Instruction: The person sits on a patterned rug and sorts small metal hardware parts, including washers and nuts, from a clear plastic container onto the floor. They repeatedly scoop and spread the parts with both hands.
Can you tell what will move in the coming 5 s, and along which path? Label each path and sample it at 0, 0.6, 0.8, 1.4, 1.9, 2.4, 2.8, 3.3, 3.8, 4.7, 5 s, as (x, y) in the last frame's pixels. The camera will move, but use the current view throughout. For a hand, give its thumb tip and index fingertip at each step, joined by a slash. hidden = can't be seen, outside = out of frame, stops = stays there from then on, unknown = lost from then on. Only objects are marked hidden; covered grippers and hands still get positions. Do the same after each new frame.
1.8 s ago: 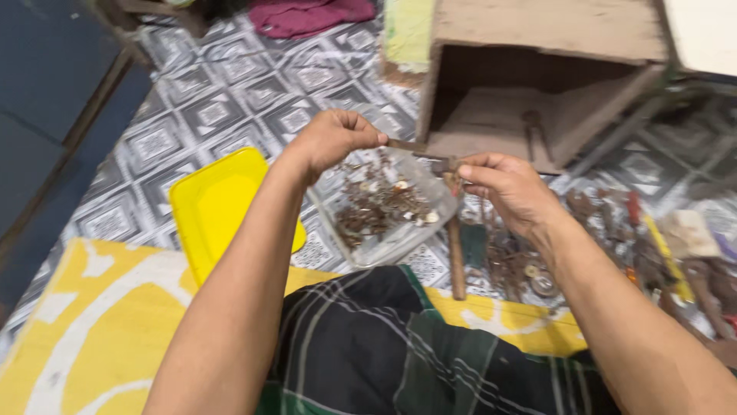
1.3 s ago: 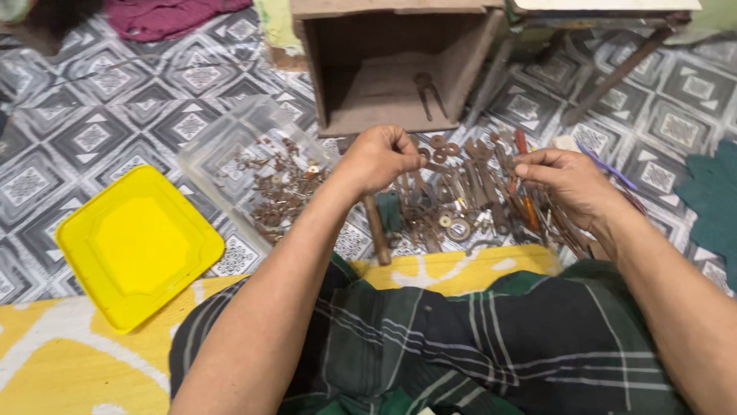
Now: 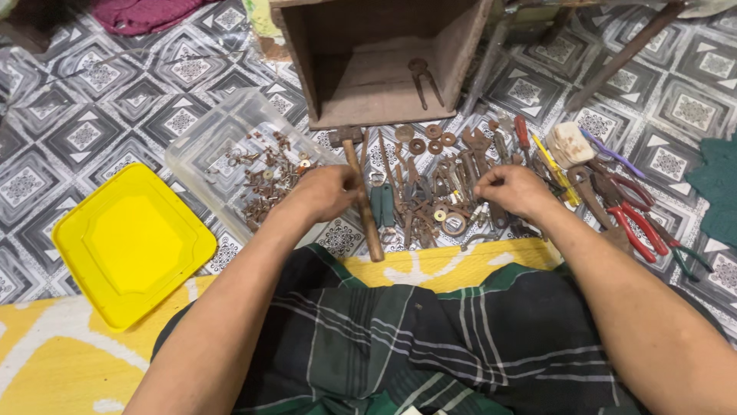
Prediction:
clear plastic container of small hardware: (251, 171) (251, 171) (251, 171) (251, 171) (251, 171) (251, 171) (251, 171) (251, 171) (251, 171) (268, 177) (264, 178)
left hand: (358, 194)/(354, 186) (389, 237)/(388, 214) (392, 240)/(403, 225) (377, 243)/(385, 238) (267, 176)/(277, 156) (231, 183)/(239, 157) (245, 178)/(236, 160) (242, 180)/(246, 148) (238, 178)/(241, 159) (260, 226)/(248, 214) (264, 224)/(253, 216)
right hand: (478, 194)/(481, 191) (455, 219)/(451, 190) (446, 227)/(439, 195) (448, 232)/(442, 200) (344, 229)/(341, 204) (236, 240)/(228, 224) (240, 247)/(232, 231) (266, 223)/(250, 226) (277, 225)/(283, 226) (302, 167)/(304, 163) (427, 170)/(428, 171)

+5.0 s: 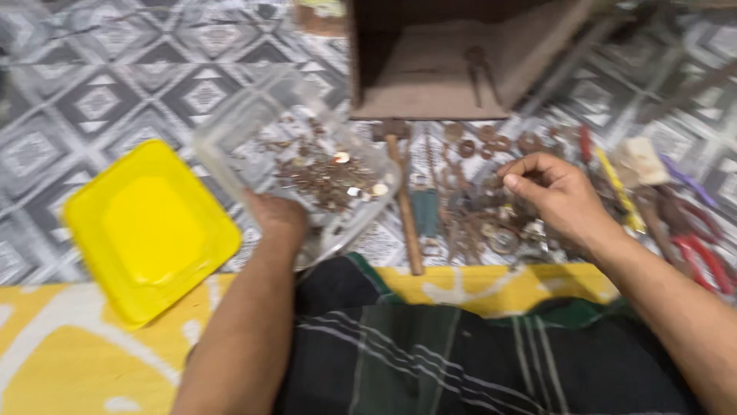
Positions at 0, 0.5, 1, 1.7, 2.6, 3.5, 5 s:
clear plastic container of small hardware: (297, 165) (290, 160) (283, 155) (296, 170) stops
left hand: (295, 216)/(282, 206) (299, 218)/(288, 214) (269, 187)/(258, 177) (540, 146)/(525, 137) (435, 240)/(419, 174) (456, 252)/(442, 187) (273, 199)/(279, 154)
right hand: (507, 179)/(506, 179) (574, 192)/(574, 190) (584, 190)/(585, 188) (538, 177)/(554, 151) (684, 209)/(673, 196) (598, 207)/(602, 159) (335, 228)/(338, 208)

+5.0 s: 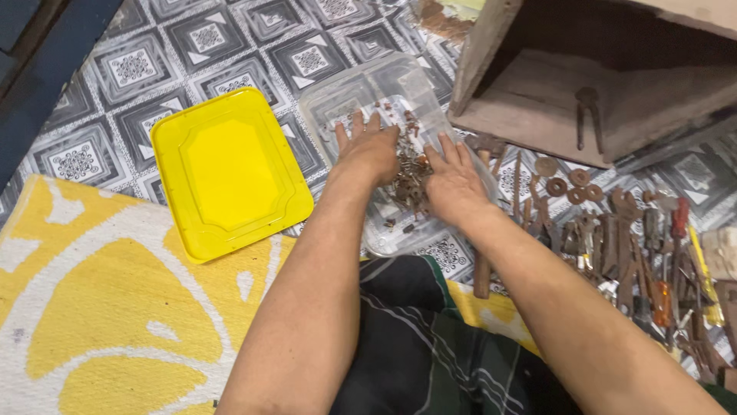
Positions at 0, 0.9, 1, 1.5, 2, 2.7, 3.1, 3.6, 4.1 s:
thin metal rod with shiny tip: hidden (452, 161) (489, 169) (624, 220) (682, 201) (730, 179) outside outside hidden
left hand: (381, 165)/(395, 126) (390, 190)/(397, 166) (397, 184)/(402, 169) (406, 182)/(408, 175) (406, 198)/(411, 179) (416, 209)/(417, 191) (420, 196)/(420, 177) (549, 162)/(535, 158) (657, 230)/(626, 228)
right hand: (424, 211)/(431, 193) (463, 179)/(472, 173) (504, 188)/(510, 176) (634, 242)/(647, 234) (685, 224)/(701, 218) (729, 213)/outside outside outside outside

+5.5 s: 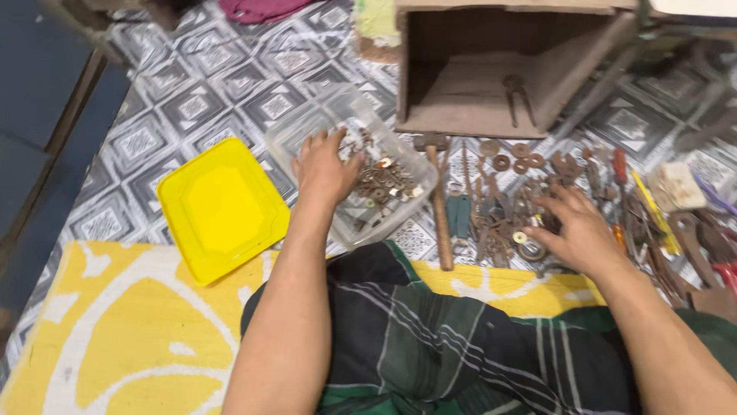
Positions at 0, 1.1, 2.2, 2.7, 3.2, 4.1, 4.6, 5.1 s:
left hand: (362, 158)/(343, 130) (348, 207)/(352, 204) (349, 217)/(349, 211) (327, 186)/(325, 177) (325, 187)/(322, 178) (404, 171)/(406, 163) (495, 238)/(494, 232) (494, 241)/(490, 236)
right hand: (529, 233)/(538, 199) (514, 237)/(523, 202) (489, 228)/(500, 195) (361, 201)/(361, 186) (363, 190)/(367, 188) (481, 167)/(480, 151) (543, 240)/(542, 225) (525, 242)/(523, 220)

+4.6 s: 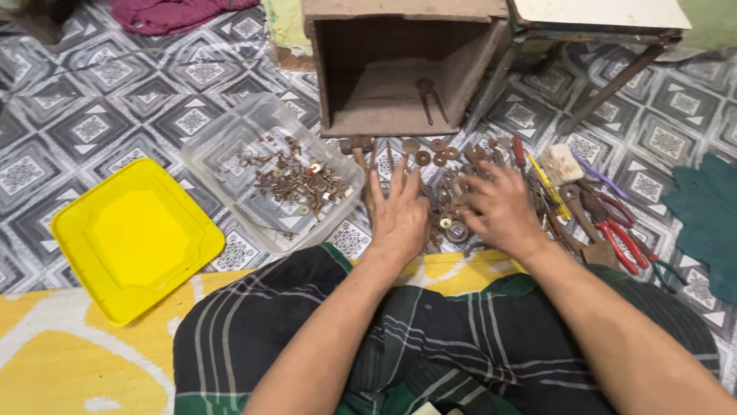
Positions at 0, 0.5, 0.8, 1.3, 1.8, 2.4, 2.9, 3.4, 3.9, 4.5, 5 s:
left hand: (422, 218)/(420, 212) (423, 221)/(419, 218) (430, 221)/(430, 199) (432, 229)/(426, 184) (397, 214)/(393, 162) (259, 179)/(270, 162) (263, 177)/(271, 170) (274, 179)/(274, 175) (256, 170)/(262, 162) (251, 171)/(253, 160) (253, 152)/(252, 148)
right hand: (462, 213)/(459, 200) (449, 218)/(445, 199) (445, 219)/(441, 182) (449, 218)/(460, 168) (446, 217)/(461, 165) (319, 201)/(310, 163) (298, 198)/(304, 192) (301, 193)/(302, 186) (303, 230)/(305, 227) (305, 232)/(299, 230) (321, 181)/(318, 172)

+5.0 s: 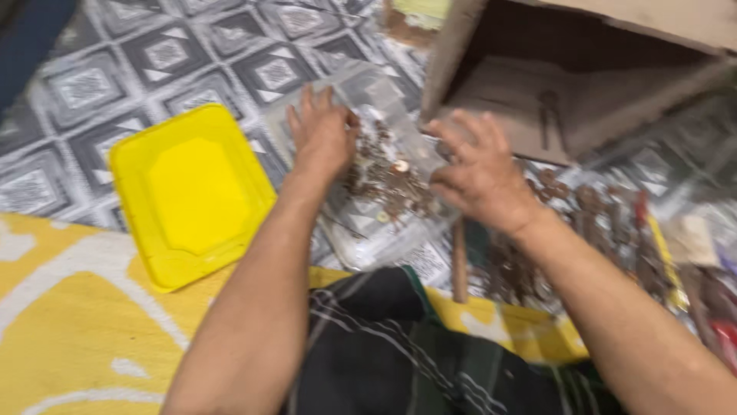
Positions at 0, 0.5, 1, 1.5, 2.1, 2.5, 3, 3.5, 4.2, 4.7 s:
left hand: (358, 132)/(357, 126) (553, 257)/(548, 250) (538, 265)/(541, 255) (574, 278)/(599, 235) (592, 282)/(612, 240) (501, 187)/(515, 156) (374, 177)/(385, 155) (376, 187)/(381, 173) (390, 189)/(394, 185) (390, 186)/(389, 178)
right hand: (439, 194)/(439, 182) (622, 276)/(628, 262) (580, 261)/(582, 245) (591, 258)/(615, 212) (590, 261)/(607, 212) (578, 251)/(606, 204) (422, 181)/(413, 167) (417, 181)/(419, 170) (414, 182)/(414, 167) (415, 185)/(413, 167)

